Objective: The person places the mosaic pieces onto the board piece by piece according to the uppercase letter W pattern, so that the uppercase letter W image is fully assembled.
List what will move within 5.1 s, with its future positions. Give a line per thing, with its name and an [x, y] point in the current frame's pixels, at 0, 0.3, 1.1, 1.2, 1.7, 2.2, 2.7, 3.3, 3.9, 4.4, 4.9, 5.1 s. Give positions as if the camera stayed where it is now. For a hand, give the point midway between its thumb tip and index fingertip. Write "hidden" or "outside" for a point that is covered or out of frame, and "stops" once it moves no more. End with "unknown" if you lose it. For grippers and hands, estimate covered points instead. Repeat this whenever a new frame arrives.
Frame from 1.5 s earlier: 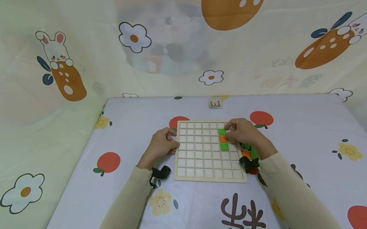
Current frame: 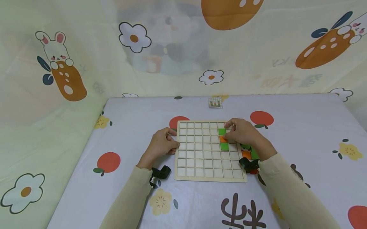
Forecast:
green square tile: [224, 146] [224, 146] [224, 146] [224, 146] [224, 146] [226, 146] [228, 146] [227, 153] stops
right hand: [228, 133] [229, 138] [228, 146] [228, 146] [229, 146] [231, 147] [233, 147] [232, 153] [230, 155] [229, 152] [228, 141] [228, 141]

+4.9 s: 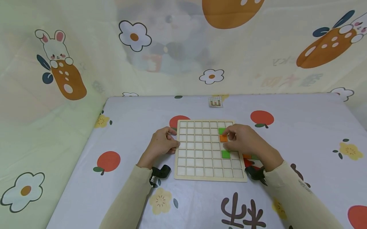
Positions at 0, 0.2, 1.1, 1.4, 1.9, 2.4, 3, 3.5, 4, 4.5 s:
orange square tile: [224, 139] [224, 139] [224, 139] [224, 138] [225, 138] [224, 143] stops
right hand: [228, 140] [228, 140] [229, 139] [229, 139] [231, 140] [228, 145] [229, 146] [228, 146] [229, 137] [228, 132]

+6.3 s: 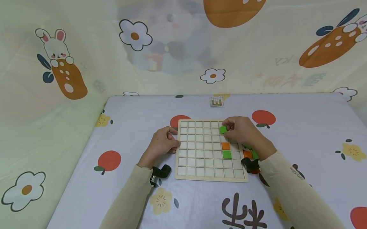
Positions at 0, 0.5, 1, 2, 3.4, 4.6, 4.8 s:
green square tile: [223, 130] [224, 132] [224, 134] [225, 137] stops
right hand: [228, 130] [230, 133] [230, 136] [230, 138] [258, 167] stops

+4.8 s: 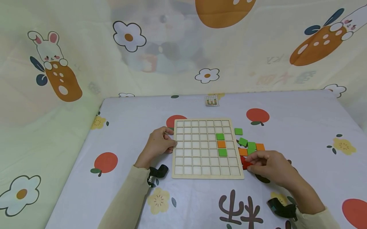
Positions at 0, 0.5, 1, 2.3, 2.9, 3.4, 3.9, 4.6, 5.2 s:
red quarter-circle tile: [248, 164] [248, 164] [245, 161] [224, 161] stops
right hand: [250, 164] [250, 165] [249, 160] [231, 158] [229, 158] [230, 158] [243, 153] [248, 140] [242, 132]

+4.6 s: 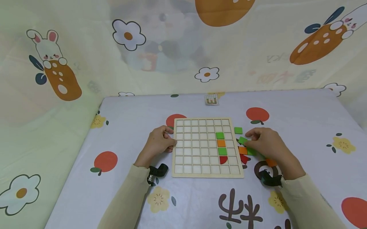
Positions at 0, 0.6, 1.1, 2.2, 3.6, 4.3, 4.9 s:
green square tile: [239, 130] [238, 130] [238, 130] [236, 134] [216, 157] [215, 159] [214, 160]
right hand: [248, 139] [242, 132] [242, 129] [240, 135] [221, 157] [220, 159] [220, 160]

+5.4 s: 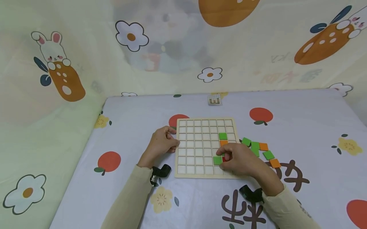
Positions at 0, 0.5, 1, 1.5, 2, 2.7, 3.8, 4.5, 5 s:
orange square tile: [263, 146] [263, 146] [263, 146] [263, 147] [264, 145] [263, 148] [255, 141] [240, 138] [220, 138]
right hand: [223, 160] [226, 153] [258, 142] [266, 147] [266, 147] [265, 150] [258, 141] [243, 140] [225, 140]

